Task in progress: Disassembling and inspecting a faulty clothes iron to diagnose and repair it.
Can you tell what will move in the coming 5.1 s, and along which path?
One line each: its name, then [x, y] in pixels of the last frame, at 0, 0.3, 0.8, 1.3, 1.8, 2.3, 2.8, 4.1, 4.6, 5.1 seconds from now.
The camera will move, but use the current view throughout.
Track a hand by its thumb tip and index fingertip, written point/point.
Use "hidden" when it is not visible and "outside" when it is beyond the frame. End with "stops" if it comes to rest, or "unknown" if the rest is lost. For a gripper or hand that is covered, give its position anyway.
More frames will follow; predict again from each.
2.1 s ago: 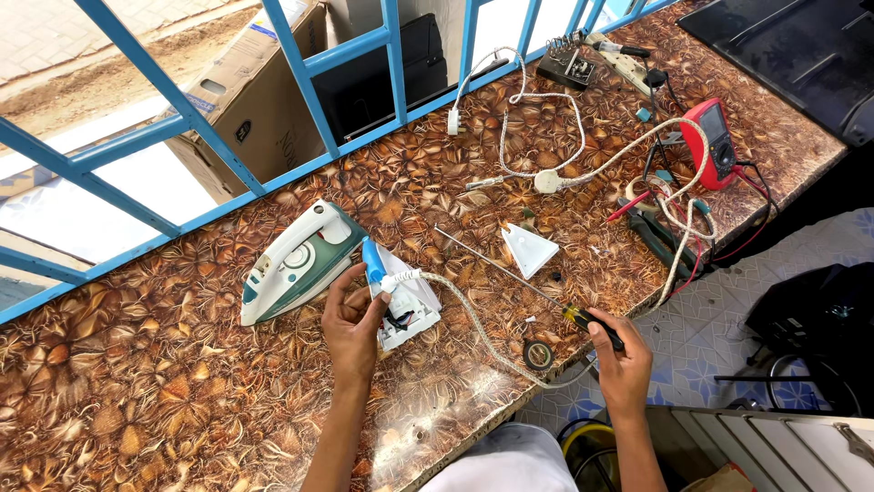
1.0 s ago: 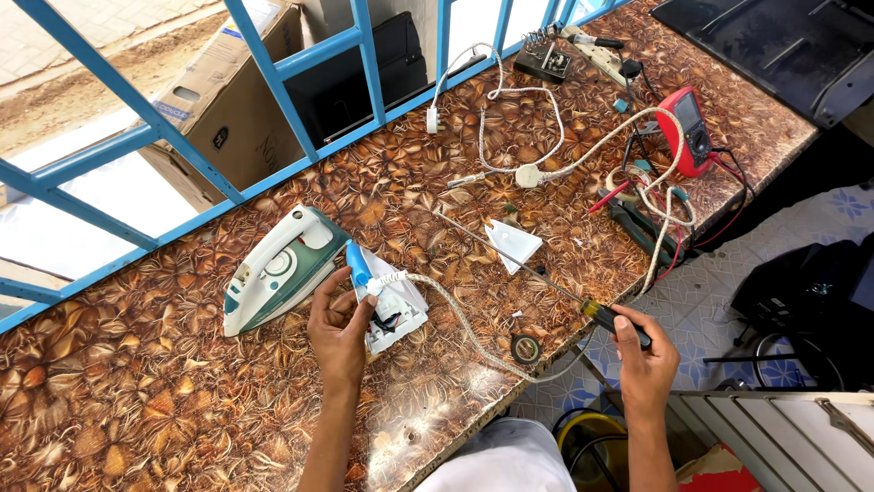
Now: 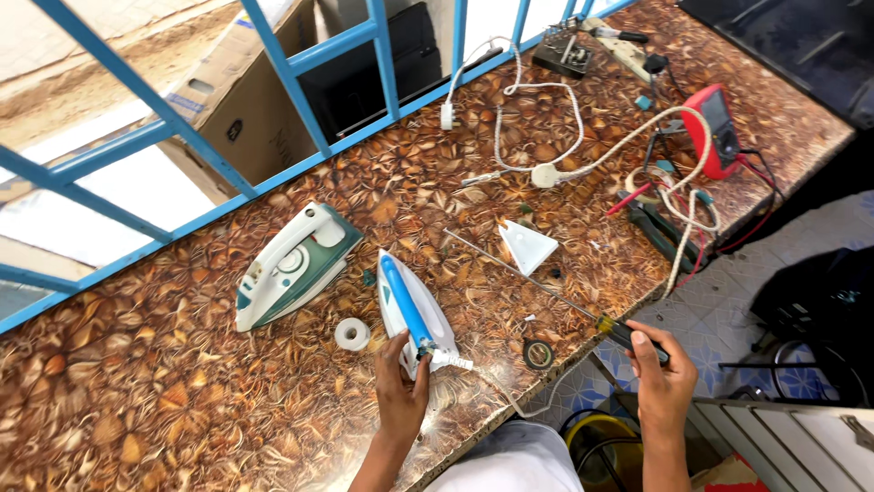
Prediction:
blue and white clothes iron: [411, 312] [413, 312] [410, 317] [410, 317] [410, 317] [415, 313] [354, 294] [394, 288] stops
green and white clothes iron: [294, 267] [294, 267] [294, 267] [191, 277] [167, 347] stops
long screwdriver with black and yellow handle: [560, 297] [558, 296] [546, 293] [526, 278] [528, 281] [552, 285] [563, 289] [582, 303] [555, 335] [557, 337]
left hand: [426, 358]/[406, 333] [434, 369]/[411, 339] [316, 288]/[289, 275] [174, 278]/[147, 273] [146, 356]/[107, 343] [403, 293]/[392, 284] [354, 310]/[357, 315] [401, 262]/[402, 264] [428, 261]/[447, 251] [425, 266]/[430, 263]
right hand: [638, 340]/[631, 326] [635, 336]/[629, 324] [624, 329]/[615, 322] [609, 310]/[601, 300] [605, 306]/[597, 300] [637, 324]/[628, 318] [647, 327]/[638, 321] [680, 347]/[665, 341] [677, 371]/[658, 364] [684, 375]/[665, 367]

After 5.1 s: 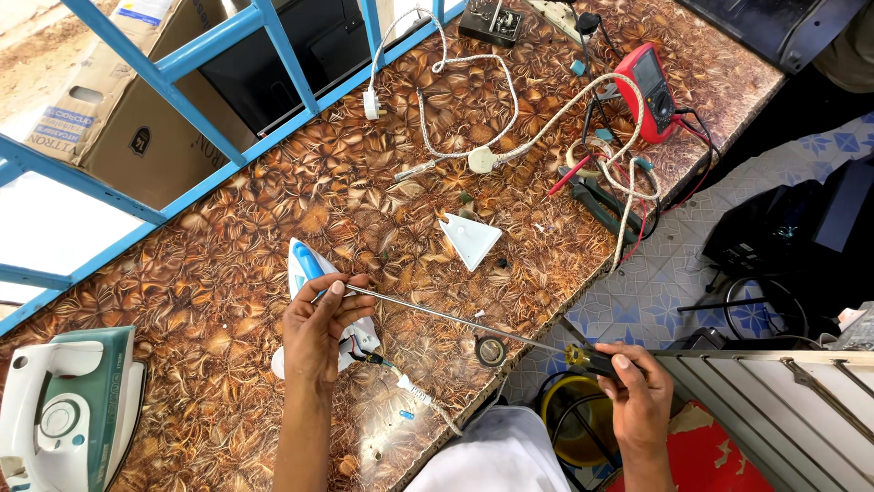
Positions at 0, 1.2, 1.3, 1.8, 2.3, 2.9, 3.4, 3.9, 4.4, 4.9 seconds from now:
long screwdriver with black and yellow handle: [498, 332] [490, 340] [489, 341] [489, 341] [486, 352] [445, 338] [404, 313] [404, 316] [390, 319] [426, 289]
small blue plastic piece: [406, 414] [406, 414] [406, 414] [406, 414] [406, 414] [406, 414] [411, 413] [417, 412] [424, 410] [430, 398]
left hand: [341, 286]/[347, 280] [322, 290]/[325, 282] [319, 292]/[325, 283] [313, 295]/[326, 285] [310, 294]/[314, 286] [297, 309]/[308, 302] [411, 433]/[409, 410] [398, 416]/[398, 412] [408, 415]/[407, 409] [384, 396]/[398, 367]
right hand: [622, 358]/[605, 350] [620, 377]/[604, 365] [620, 378]/[605, 365] [617, 380]/[602, 369] [603, 403]/[593, 379] [508, 408]/[506, 393] [433, 398]/[448, 396] [424, 409]/[438, 406] [417, 424]/[408, 411] [431, 404]/[432, 404]

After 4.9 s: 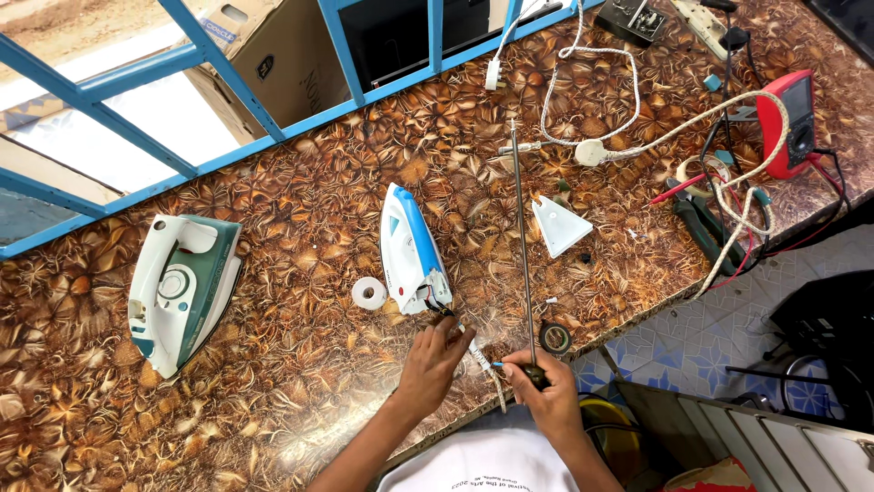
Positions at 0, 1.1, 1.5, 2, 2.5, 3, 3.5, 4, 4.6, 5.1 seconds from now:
blue and white clothes iron: [412, 251] [417, 241] [441, 245] [458, 264] [473, 288] [475, 298] [473, 294] [482, 304] stops
long screwdriver with black and yellow handle: [526, 260] [554, 233] [608, 188] [648, 166] [623, 177] [536, 183] [546, 176] [538, 170] [439, 149] [461, 155]
small blue plastic piece: [496, 365] [526, 308] [539, 281] [559, 252] [539, 280] [502, 311] [503, 298] [494, 284] [490, 296] [486, 305]
left hand: [449, 352]/[471, 328] [440, 279]/[398, 219] [454, 242]/[435, 205] [456, 235]/[451, 220] [464, 258]/[463, 246] [468, 290]/[473, 246] [476, 315]/[477, 248] [484, 325]/[489, 262] [487, 317]/[495, 259] [486, 308]/[484, 272]
right hand: [506, 367]/[505, 368] [516, 328]/[512, 328] [550, 285]/[543, 282] [574, 256]/[569, 256] [557, 278]/[551, 276] [517, 317]/[514, 308] [516, 295]/[510, 291] [500, 277]/[498, 273] [495, 285]/[490, 279] [498, 297]/[495, 291]

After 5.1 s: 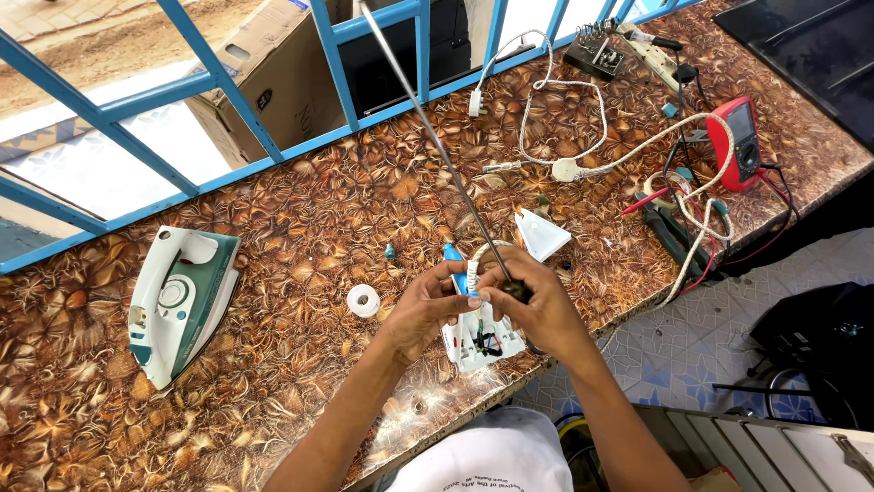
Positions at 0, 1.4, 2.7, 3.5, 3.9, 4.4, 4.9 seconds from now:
blue and white clothes iron: [475, 312] [449, 287] [447, 302] [450, 305] [414, 276] [401, 253] [404, 255]
long screwdriver with black and yellow handle: [448, 164] [406, 208] [403, 211] [423, 182] [497, 294] [556, 375] [549, 369]
left hand: [475, 302]/[471, 272] [461, 313]/[461, 257] [461, 320]/[462, 268] [453, 310]/[444, 261] [410, 275]/[390, 234] [395, 250]/[371, 210] [401, 255]/[378, 214]
right hand: [485, 289]/[482, 284] [475, 314]/[480, 306] [471, 315]/[480, 308] [471, 298]/[469, 284] [565, 407]/[550, 356] [640, 467]/[609, 411] [631, 458]/[601, 401]

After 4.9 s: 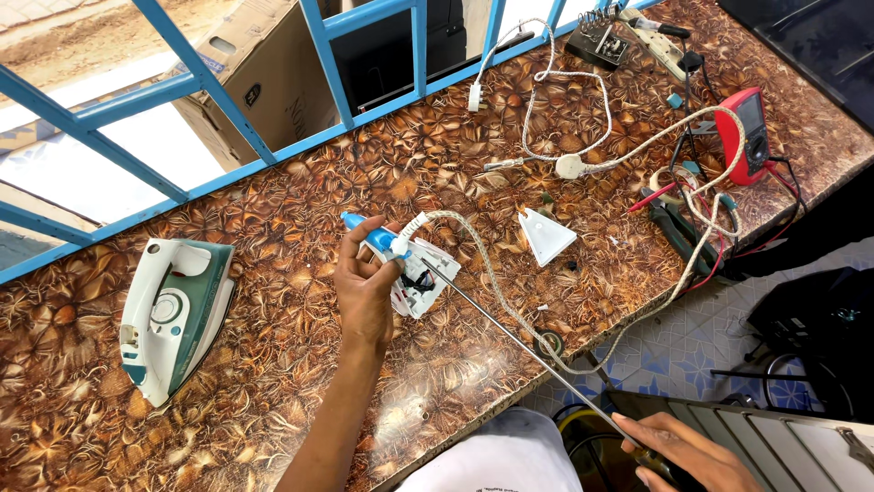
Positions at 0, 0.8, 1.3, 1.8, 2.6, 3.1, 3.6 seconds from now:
long screwdriver with black and yellow handle: [557, 377] [557, 376] [565, 376] [570, 377] [575, 377] [586, 383] [594, 376]
left hand: [403, 266]/[377, 222] [411, 270]/[392, 227] [416, 271]/[399, 227] [420, 273]/[402, 228] [421, 278]/[410, 232] [430, 277]/[415, 232] [421, 273]/[397, 235]
right hand: [644, 468]/[613, 411] [642, 465]/[612, 409] [653, 466]/[622, 409] [662, 466]/[628, 402] [667, 465]/[632, 407] [669, 466]/[640, 418] [732, 456]/[742, 468]

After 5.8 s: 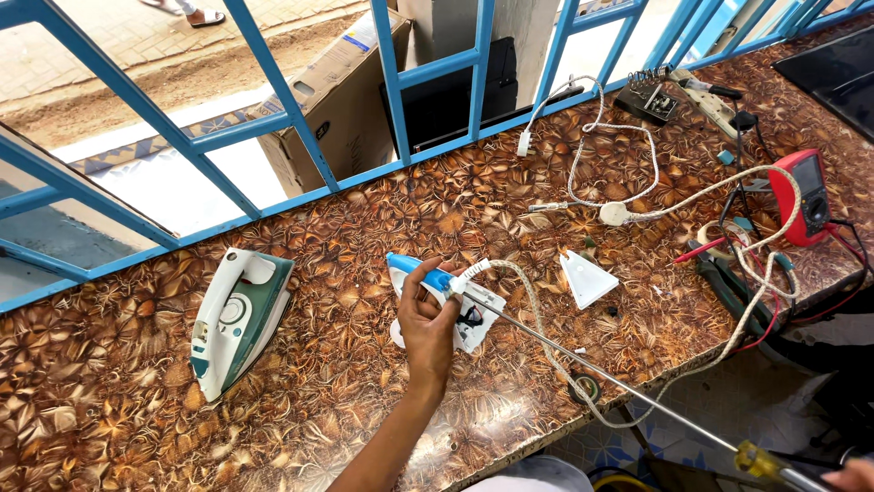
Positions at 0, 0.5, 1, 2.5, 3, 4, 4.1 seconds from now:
blue and white clothes iron: [447, 298] [449, 298] [454, 296] [471, 307] [462, 305] [456, 322] [457, 326]
long screwdriver with black and yellow handle: hidden hidden [645, 419] [674, 427] [657, 425] [619, 405] [617, 402]
left hand: [455, 313]/[434, 273] [459, 316]/[441, 276] [463, 308]/[447, 268] [481, 312]/[465, 273] [474, 315]/[458, 275] [471, 335]/[442, 303] [468, 345]/[438, 310]

